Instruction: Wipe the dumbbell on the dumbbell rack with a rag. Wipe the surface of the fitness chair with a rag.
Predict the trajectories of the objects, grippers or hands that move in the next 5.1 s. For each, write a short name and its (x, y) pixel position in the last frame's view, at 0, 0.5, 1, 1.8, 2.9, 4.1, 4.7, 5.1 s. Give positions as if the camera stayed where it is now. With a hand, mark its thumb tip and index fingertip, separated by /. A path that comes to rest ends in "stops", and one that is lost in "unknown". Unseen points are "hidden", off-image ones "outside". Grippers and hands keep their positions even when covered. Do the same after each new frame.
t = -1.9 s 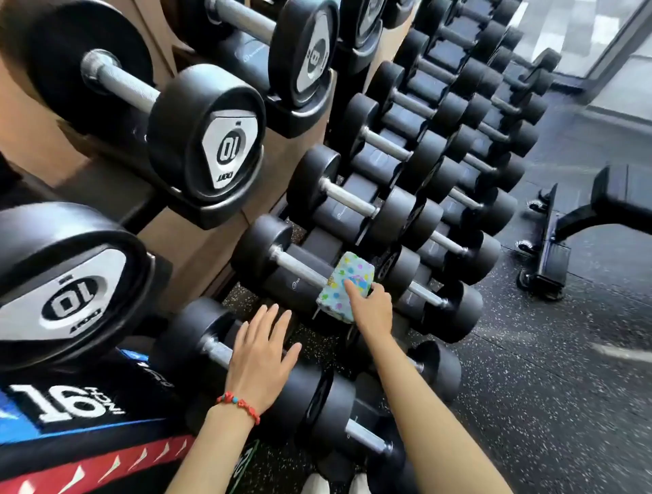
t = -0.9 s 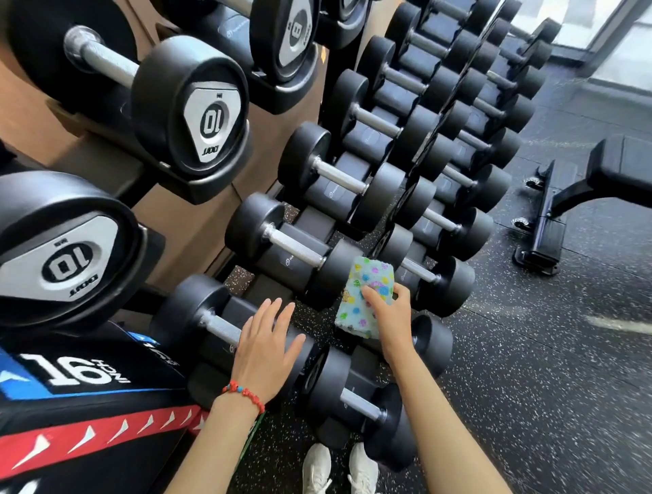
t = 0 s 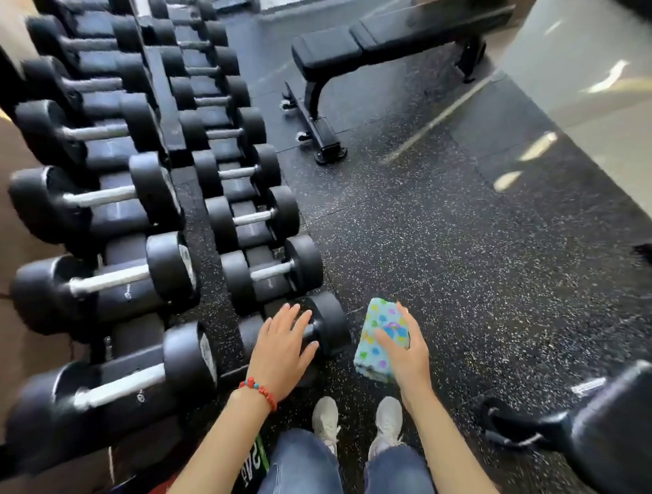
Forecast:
light blue polka-dot rag: (381, 339) (573, 475) outside outside (642, 448) (635, 405) (648, 381) (643, 389)
left hand: (313, 343)/(303, 326) (481, 406)/(458, 374) outside/(643, 459) outside (595, 454)/(575, 431) (597, 442)/(578, 420) (599, 436)/(581, 415) (613, 445)/(595, 422)
right hand: (375, 330)/(393, 302) (559, 460)/(594, 443) outside outside (629, 452)/(633, 420) (628, 400)/(632, 386) (640, 377)/(643, 364) (639, 383)/(639, 371)

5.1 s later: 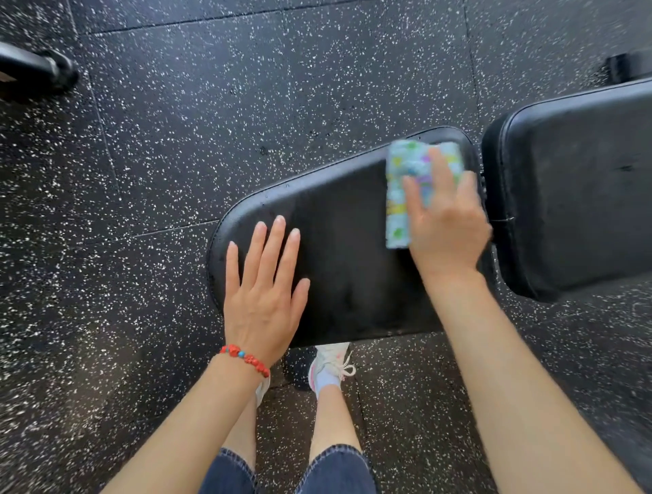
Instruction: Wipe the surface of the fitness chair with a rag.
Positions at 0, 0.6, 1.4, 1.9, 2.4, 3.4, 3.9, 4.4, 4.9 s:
light blue polka-dot rag: (420, 189) (468, 249) (470, 302) (579, 311) (560, 246) (559, 210) (612, 235) (598, 125) (610, 126)
left hand: (298, 269)/(288, 225) (297, 270)/(287, 228) (291, 277)/(289, 236) (414, 295)/(405, 247) (468, 241)/(454, 201) (460, 228)/(456, 185) (522, 214)/(511, 173) (549, 201)/(539, 157) (566, 192)/(548, 152)
right hand: (414, 172)/(437, 155) (464, 233)/(490, 220) (474, 288)/(494, 277) (599, 300)/(605, 272) (546, 235)/(578, 209) (550, 190)/(572, 179) (605, 219)/(626, 203) (603, 105)/(607, 90) (615, 111)/(620, 96)

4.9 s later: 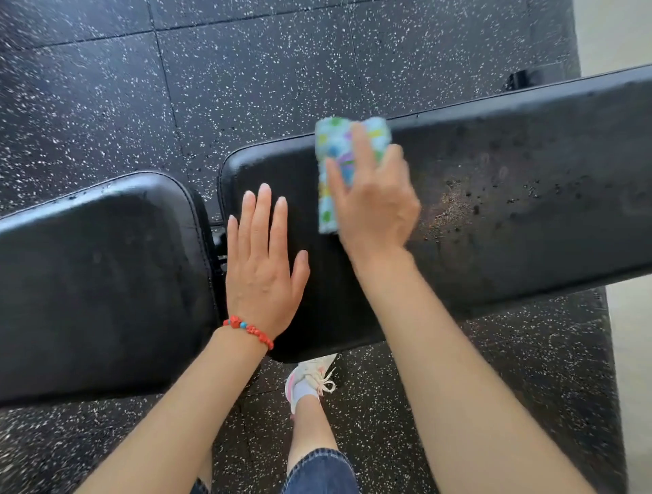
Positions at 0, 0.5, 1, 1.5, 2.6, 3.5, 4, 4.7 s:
light blue polka-dot rag: (349, 169) (411, 198) (444, 242) (536, 259) (553, 183) (501, 121) (580, 123) (608, 139)
left hand: (296, 243)/(275, 198) (295, 244)/(274, 196) (297, 244)/(278, 199) (330, 254)/(315, 205) (436, 215)/(412, 173) (441, 201)/(418, 159) (461, 198)/(440, 156) (535, 200)/(519, 157)
right hand: (339, 155)/(362, 136) (397, 188)/(422, 165) (430, 229)/(458, 212) (531, 244)/(561, 225) (552, 167)/(570, 149) (496, 106)/(499, 94) (575, 106)/(586, 90) (611, 126)/(615, 107)

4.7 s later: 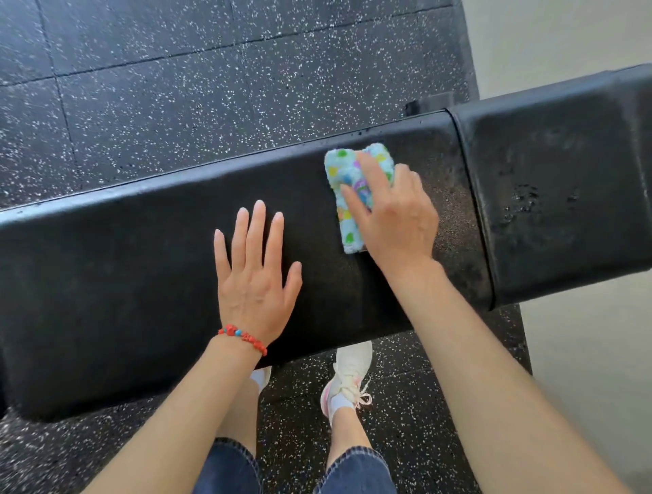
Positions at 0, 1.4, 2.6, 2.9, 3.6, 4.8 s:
light blue polka-dot rag: (359, 195) (463, 273) (524, 213) (484, 128) (522, 153) (625, 224)
left hand: (291, 256)/(272, 214) (337, 269)/(331, 226) (425, 207)/(414, 163) (424, 208)/(416, 164) (451, 207)/(435, 164) (512, 228)/(496, 187)
right hand: (349, 183)/(366, 162) (456, 256)/(478, 237) (513, 191)/(535, 175) (477, 109)/(492, 95) (520, 139)/(532, 118) (619, 211)/(632, 190)

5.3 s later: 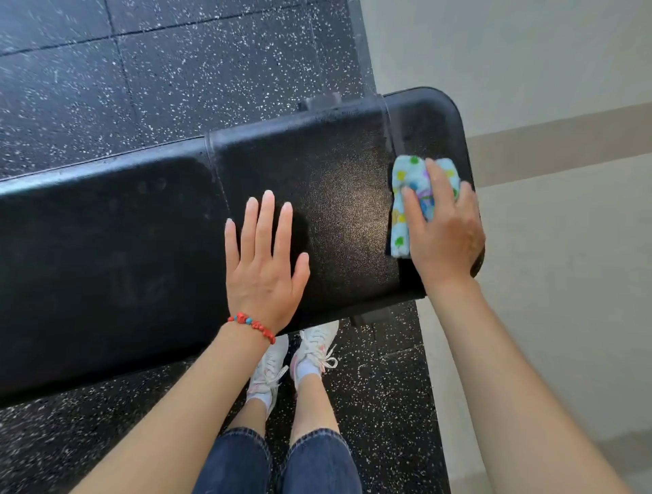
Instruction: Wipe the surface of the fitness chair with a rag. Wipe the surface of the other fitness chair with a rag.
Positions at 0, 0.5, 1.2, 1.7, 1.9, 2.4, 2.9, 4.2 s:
light blue polka-dot rag: (422, 203) (423, 167) (459, 404) outside outside outside hidden hidden
left hand: (298, 247)/(280, 203) (298, 248)/(280, 204) (299, 354)/(298, 297) outside/(492, 483) outside unknown
right hand: (407, 187)/(428, 166) (409, 156)/(431, 131) (464, 385)/(492, 359) outside outside unknown

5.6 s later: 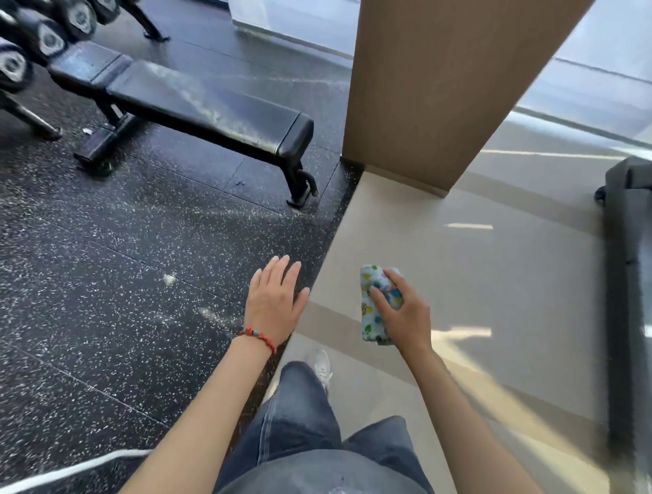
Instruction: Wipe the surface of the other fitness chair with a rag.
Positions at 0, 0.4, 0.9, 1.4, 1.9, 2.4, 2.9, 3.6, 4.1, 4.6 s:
light blue polka-dot rag: (380, 304) (324, 203) (295, 112) (285, 93) (290, 119) (294, 143) (301, 127) (284, 131) (283, 126) (284, 119)
left hand: (304, 288)/(293, 273) (257, 201)/(247, 197) (238, 106)/(229, 111) (237, 75)/(235, 79) (260, 107)/(261, 108) (270, 139)/(273, 131) (270, 139)/(273, 130) (257, 131)/(261, 121) (252, 126)/(257, 118) (238, 122)/(244, 114)
right hand: (372, 290)/(384, 271) (314, 193)/(321, 180) (285, 101)/(292, 97) (281, 85)/(291, 83) (289, 113)/(300, 112) (291, 139)/(301, 138) (298, 121)/(307, 124) (282, 126)/(291, 125) (282, 122)/(290, 122) (281, 115)/(291, 116)

